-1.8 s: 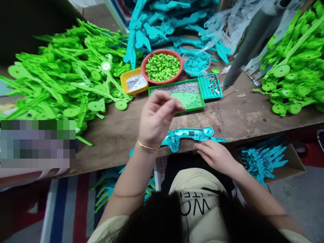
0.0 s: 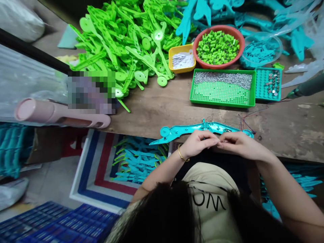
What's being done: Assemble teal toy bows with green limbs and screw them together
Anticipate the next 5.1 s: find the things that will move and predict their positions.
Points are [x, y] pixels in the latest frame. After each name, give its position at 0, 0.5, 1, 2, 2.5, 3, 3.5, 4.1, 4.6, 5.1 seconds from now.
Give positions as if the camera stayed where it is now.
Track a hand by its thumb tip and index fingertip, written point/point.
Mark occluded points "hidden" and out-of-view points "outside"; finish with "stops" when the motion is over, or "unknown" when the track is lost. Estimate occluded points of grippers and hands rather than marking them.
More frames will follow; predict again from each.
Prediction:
thin wire with blue LEDs: [242, 124] [243, 123] [248, 120] [246, 119] [247, 119] [246, 120] [245, 121] [243, 121] [233, 109] [233, 115]
left hand: [221, 140]/[219, 145] [212, 131]/[212, 134] [204, 135]/[205, 131] [206, 139]/[203, 133] [206, 139]/[203, 133] [206, 139]/[202, 133] [204, 139]/[201, 131] [189, 128]/[189, 130] [185, 125]/[185, 127] [199, 131]/[200, 131]
right hand: [217, 145]/[217, 147] [217, 136]/[216, 137] [221, 130]/[219, 130] [221, 129]/[221, 130] [221, 127]/[221, 127] [220, 128]/[220, 131] [212, 131]/[212, 133] [213, 137]/[210, 137] [226, 124]/[220, 121] [226, 134]/[222, 126]

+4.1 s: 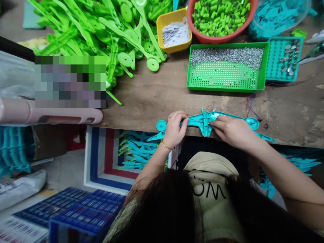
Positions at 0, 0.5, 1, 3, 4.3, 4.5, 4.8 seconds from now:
teal toy bow body: [205, 122] [205, 119] [207, 120] [223, 129] [239, 111] stops
thin wire with blue LEDs: [250, 109] [239, 95] [238, 103] [181, 129] [205, 120] stops
left hand: [187, 119]/[188, 121] [183, 117]/[183, 118] [199, 123]/[200, 123] [128, 121]/[128, 122] [194, 132]/[190, 121] [192, 127]/[193, 114] [193, 131]/[195, 114]
right hand: [214, 128]/[211, 127] [230, 114]/[222, 110] [228, 124]/[224, 115] [250, 114]/[244, 93] [211, 107]/[210, 104] stops

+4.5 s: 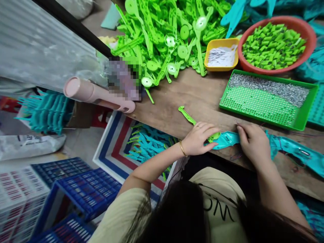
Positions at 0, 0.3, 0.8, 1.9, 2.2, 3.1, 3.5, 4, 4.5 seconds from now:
teal toy bow body: [271, 143] [271, 143] [270, 143] [264, 148] stops
thin wire with blue LEDs: [229, 140] [229, 140] [229, 140] [199, 125] [199, 128] [197, 128] [197, 132] [197, 127] [200, 133]
green bow limb: [196, 124] [198, 123] [196, 127] [196, 131] [196, 130] [195, 128] [195, 132] [197, 132] [199, 134]
left hand: [216, 144]/[220, 131] [216, 148]/[222, 132] [216, 148]/[218, 132] [184, 120]/[185, 121] [186, 120]/[187, 121] [187, 125]/[191, 121] [195, 132]/[201, 126] [196, 131]/[200, 129] [197, 130]/[200, 127]
right hand: [238, 129]/[236, 126] [237, 128]/[236, 126] [239, 126]/[239, 124] [207, 128]/[204, 128] [204, 130]/[203, 131] [196, 138]/[196, 136] [197, 135]/[196, 136] [197, 131]/[195, 127] [202, 134]/[203, 136]

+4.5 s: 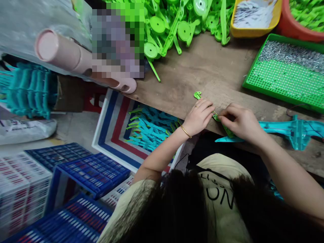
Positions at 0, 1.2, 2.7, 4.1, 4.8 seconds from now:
thin wire with blue LEDs: [217, 115] [216, 115] [223, 119] [214, 109] [218, 113]
left hand: [214, 113]/[216, 109] [213, 109]/[214, 111] [212, 115]/[218, 113] [212, 109]/[215, 108] [208, 105]/[213, 104]
right hand: [221, 117]/[220, 119] [222, 118]/[222, 120] [225, 127]/[224, 128] [216, 111]/[214, 112] [222, 118]/[222, 119]

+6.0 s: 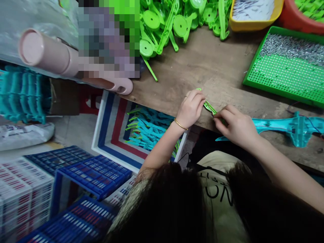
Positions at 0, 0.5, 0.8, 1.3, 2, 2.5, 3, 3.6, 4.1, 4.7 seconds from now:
thin wire with blue LEDs: [213, 113] [213, 113] [214, 112] [214, 111] [212, 109] [214, 113] [217, 115] [219, 115] [220, 116] [217, 115]
green bow limb: [212, 111] [212, 111] [213, 110] [213, 111] [212, 111] [213, 112] [216, 114] stops
left hand: [205, 100]/[205, 101] [206, 101]/[206, 103] [206, 103]/[207, 103] [206, 101]/[205, 103] [202, 110]/[208, 105] [208, 113]/[215, 109] [210, 113]/[215, 110] [215, 109]/[214, 110] stops
right hand: [215, 119]/[216, 118] [215, 118]/[216, 117] [215, 118]/[215, 118] [215, 119]/[215, 119] [214, 119]/[215, 120] [217, 118]/[216, 120] [221, 116]/[222, 118] [224, 116]/[225, 119] [223, 117]/[225, 120] [219, 119]/[223, 119]

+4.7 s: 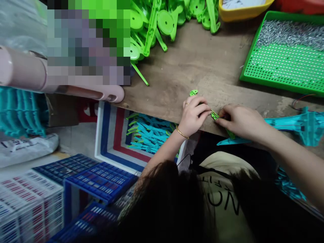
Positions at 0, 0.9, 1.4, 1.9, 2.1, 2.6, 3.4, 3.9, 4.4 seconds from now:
thin wire with blue LEDs: [216, 115] [226, 120] [234, 121] [237, 123] [240, 123] [240, 122] [247, 122] [257, 122] [262, 124]
green bow limb: [214, 115] [212, 112] [215, 113] [215, 115] [216, 115] [215, 114] [216, 112] [220, 111] [221, 111]
left hand: [212, 110]/[210, 112] [217, 127]/[225, 122] [217, 128]/[225, 123] [223, 131]/[231, 126] [223, 131]/[230, 126] [223, 129]/[229, 125] [222, 128]/[230, 123] [257, 138]/[254, 121] [253, 137]/[256, 124]
right hand: [218, 120]/[222, 119] [228, 129]/[224, 127] [241, 122]/[243, 123] [243, 124]/[244, 124] [247, 125]/[246, 126] [247, 126]/[243, 125] [255, 121]/[253, 123] [261, 128]/[252, 127] [268, 125]/[264, 126]

